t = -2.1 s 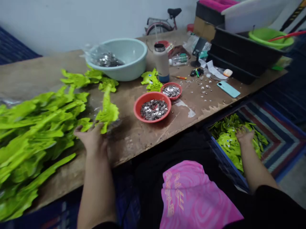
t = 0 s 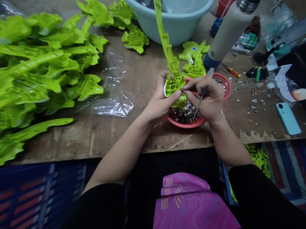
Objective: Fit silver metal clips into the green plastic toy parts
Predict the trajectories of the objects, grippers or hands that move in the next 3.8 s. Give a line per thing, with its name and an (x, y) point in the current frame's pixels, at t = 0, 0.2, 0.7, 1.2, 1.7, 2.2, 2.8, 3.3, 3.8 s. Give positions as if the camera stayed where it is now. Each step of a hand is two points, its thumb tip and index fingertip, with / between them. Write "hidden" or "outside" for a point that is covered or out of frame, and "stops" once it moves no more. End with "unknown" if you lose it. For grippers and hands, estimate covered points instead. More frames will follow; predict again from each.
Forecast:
green plastic toy half with long tail: (174, 78) (176, 78) (175, 77) (177, 82) (177, 83) (177, 84) (177, 81) (170, 77) (175, 80)
small screwdriver: (202, 95) (201, 96) (200, 97) (197, 97) (197, 97) (198, 96) (221, 77) (223, 78) (225, 81)
left hand: (185, 94)/(172, 79) (185, 92)/(172, 80) (181, 92)/(171, 79) (184, 99)/(177, 80) (186, 101)/(177, 81) (186, 101)/(177, 80) (179, 92)/(171, 76) (167, 92)/(169, 68) (179, 97)/(171, 74)
right hand: (185, 92)/(197, 97) (186, 93)/(193, 100) (180, 95)/(192, 99) (181, 93)/(190, 98) (182, 92)/(184, 91) (182, 91)/(188, 93) (210, 83)/(219, 80) (217, 87)/(219, 83) (200, 83)/(214, 78)

